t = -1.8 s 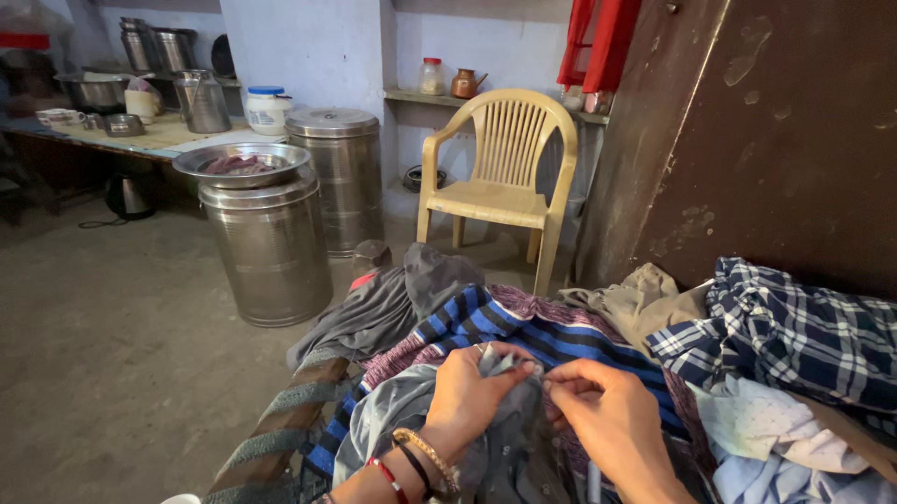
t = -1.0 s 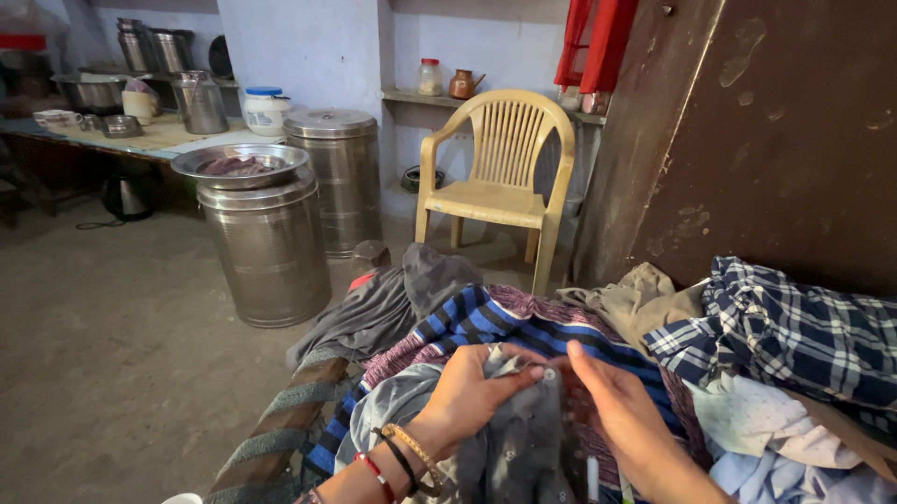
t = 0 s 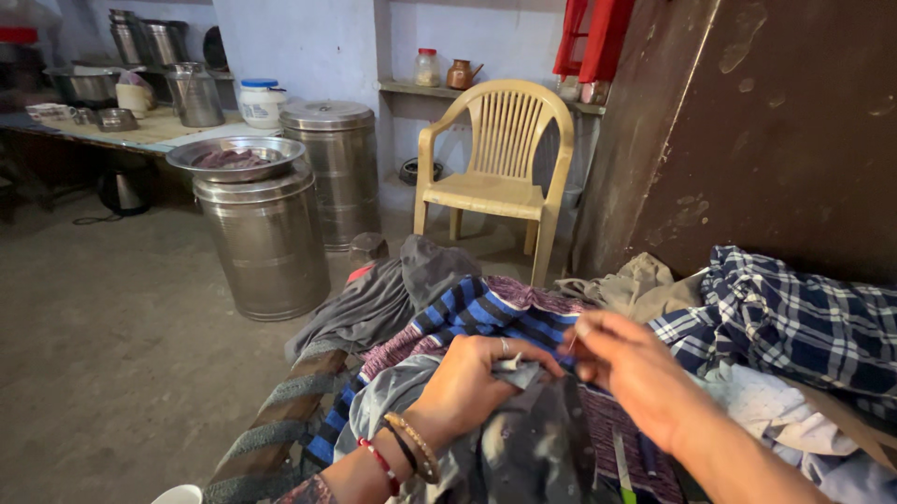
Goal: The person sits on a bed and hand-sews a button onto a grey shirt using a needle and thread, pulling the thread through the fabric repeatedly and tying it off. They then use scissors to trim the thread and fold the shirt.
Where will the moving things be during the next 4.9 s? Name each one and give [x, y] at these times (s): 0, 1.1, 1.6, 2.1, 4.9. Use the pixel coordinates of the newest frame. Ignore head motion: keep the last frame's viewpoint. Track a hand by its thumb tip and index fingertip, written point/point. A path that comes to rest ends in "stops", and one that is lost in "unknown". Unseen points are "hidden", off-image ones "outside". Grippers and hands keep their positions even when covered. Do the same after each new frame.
grey patterned shirt: [479, 440] [472, 416] [480, 415] [474, 419] [477, 423]
sewing needle with white thread: [573, 340] hidden outside outside hidden
left hand: [522, 390]/[553, 368] [504, 339]/[499, 329] [484, 331]/[482, 317] [465, 346]/[465, 333] [455, 404]/[494, 376]

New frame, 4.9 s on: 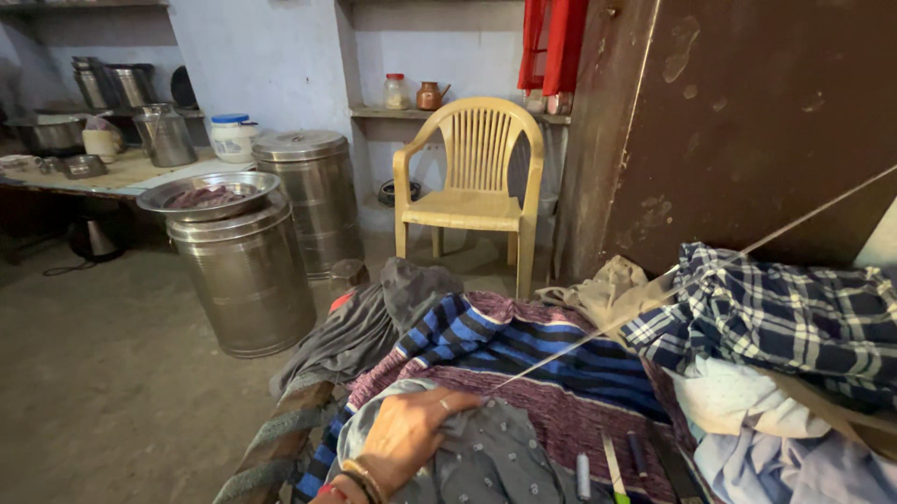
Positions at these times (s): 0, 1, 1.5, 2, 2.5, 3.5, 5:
grey patterned shirt: [462, 451] [441, 454] [438, 459] [435, 462] [436, 454] [453, 451] [462, 439]
sewing needle with white thread: hidden [538, 400] [543, 411] [546, 414] [549, 410] [537, 379] [814, 173]
left hand: [440, 433]/[475, 402] [520, 410]/[519, 401] [523, 420]/[524, 411] [524, 417]/[524, 410] [529, 416]/[532, 408] [511, 386]/[510, 389] [459, 339]/[444, 342]

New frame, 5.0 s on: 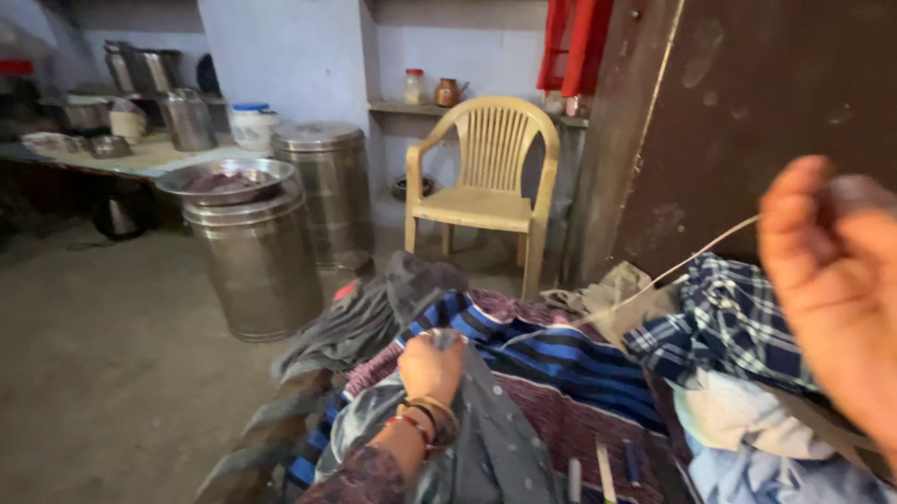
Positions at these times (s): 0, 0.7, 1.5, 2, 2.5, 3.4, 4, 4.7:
grey patterned shirt: [455, 434] [446, 434] [439, 432] [441, 436] [441, 438] [441, 429] stops
sewing needle with white thread: [830, 182] [886, 129] [893, 138] [888, 139] [681, 258] [503, 361] [511, 366] [522, 348]
left hand: [459, 335]/[444, 336] [446, 339]/[440, 333] [431, 342]/[415, 341] [439, 352]/[425, 348] [443, 347]/[423, 351] [480, 352]/[481, 356] [494, 364]/[493, 355] [488, 372]/[498, 348]
right hand: [847, 196]/[854, 190] outside [885, 141]/[887, 126] [882, 145]/[886, 141] unknown

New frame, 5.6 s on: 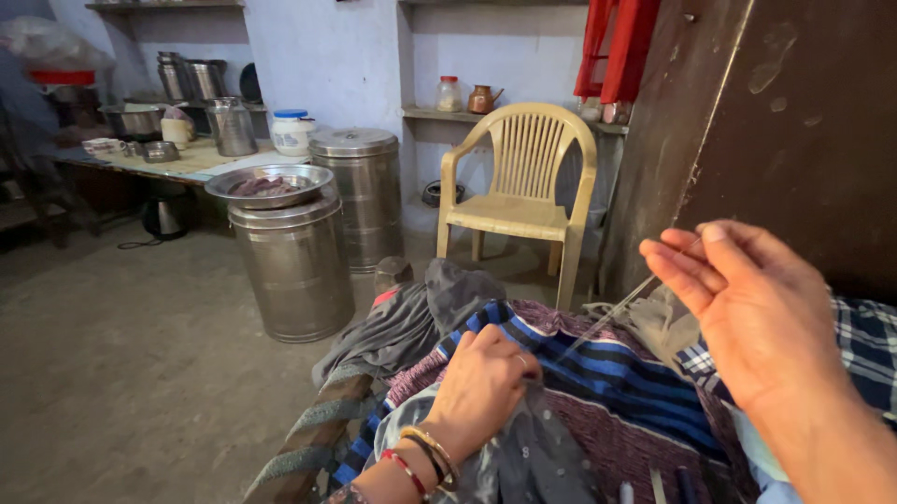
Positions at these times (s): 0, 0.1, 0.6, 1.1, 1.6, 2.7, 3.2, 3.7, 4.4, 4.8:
grey patterned shirt: [498, 448] [490, 442] [494, 444] [487, 475] [484, 475] [494, 449] [489, 459] [488, 462] [476, 470] [463, 468]
sewing needle with white thread: [699, 232] [697, 217] [699, 181] [729, 178] outside hidden hidden hidden [572, 393] [574, 402]
left hand: [524, 386]/[533, 378] [509, 381]/[516, 379] [477, 386]/[480, 388] [471, 376]/[461, 380] [468, 378]/[467, 375] [517, 388]/[519, 374] [499, 390]/[505, 375] [502, 382]/[512, 365] [545, 385]/[558, 375] [550, 386]/[562, 376]
right hand: [715, 226]/[695, 233] [720, 212]/[699, 218] [725, 174]/[706, 178] [756, 170]/[736, 173] outside unknown

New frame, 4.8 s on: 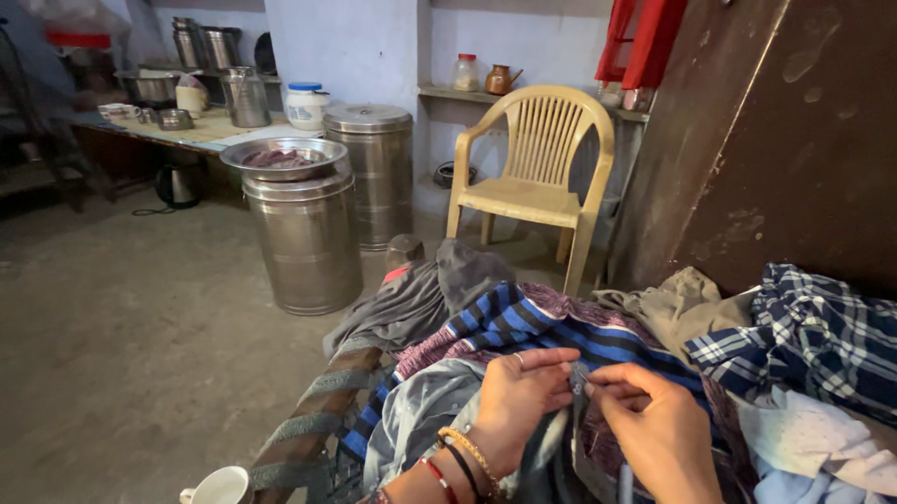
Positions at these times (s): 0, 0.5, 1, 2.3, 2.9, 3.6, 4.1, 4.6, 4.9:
grey patterned shirt: [474, 438] [470, 433] [469, 425] [475, 429] [484, 430] [508, 436] [503, 435] [512, 436] [502, 435]
sewing needle with white thread: [586, 382] [583, 377] [590, 385] [602, 352] [720, 273] outside outside [613, 354] [600, 361]
left hand: [563, 366]/[575, 357] [564, 369]/[574, 358] [563, 370]/[575, 358] [584, 379]/[578, 340] [567, 375]/[579, 358] [534, 366]/[545, 353] [520, 346]/[528, 334] [570, 362]/[582, 351] [571, 361]/[584, 351]
right hand: [592, 390]/[594, 380] [599, 397]/[596, 381] [599, 395]/[600, 383] [611, 366]/[607, 354] [742, 262]/[718, 259] outside outside [629, 351]/[625, 342] [616, 372]/[614, 359]

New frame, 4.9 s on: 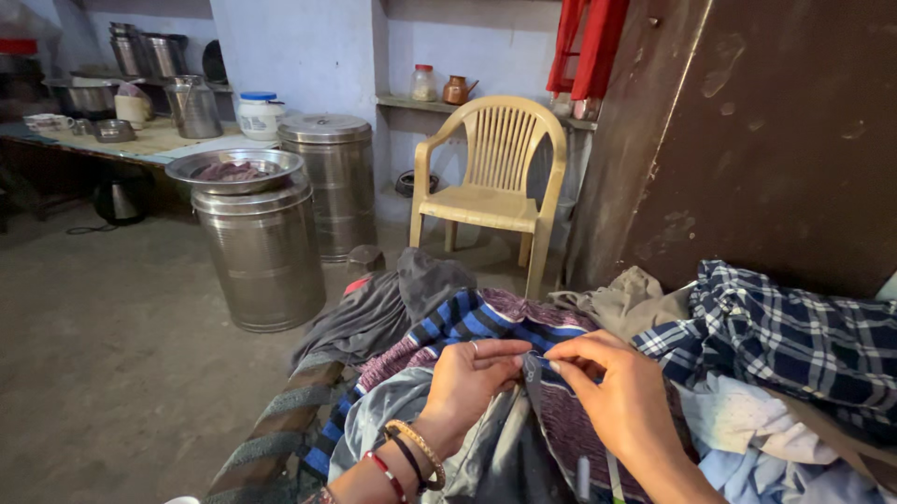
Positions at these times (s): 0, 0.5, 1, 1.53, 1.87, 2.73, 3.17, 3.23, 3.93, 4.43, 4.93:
grey patterned shirt: [455, 438] [453, 440] [454, 438] [449, 437] [452, 431] [443, 428] [445, 433] [444, 434] stops
sewing needle with white thread: [542, 358] [534, 370] [545, 368] [525, 369] [597, 292] hidden hidden hidden [541, 379] stops
left hand: [518, 361]/[530, 350] [517, 360]/[533, 352] [518, 360]/[534, 351] [520, 363]/[536, 355] [512, 366]/[501, 343] [433, 353]/[434, 344] [436, 355]/[439, 343] [442, 355]/[449, 342] [515, 362]/[527, 354] stops
right hand: [557, 367]/[555, 355] [548, 380]/[545, 368] [560, 380]/[557, 366] [539, 385]/[530, 368] [616, 289]/[596, 282] unknown

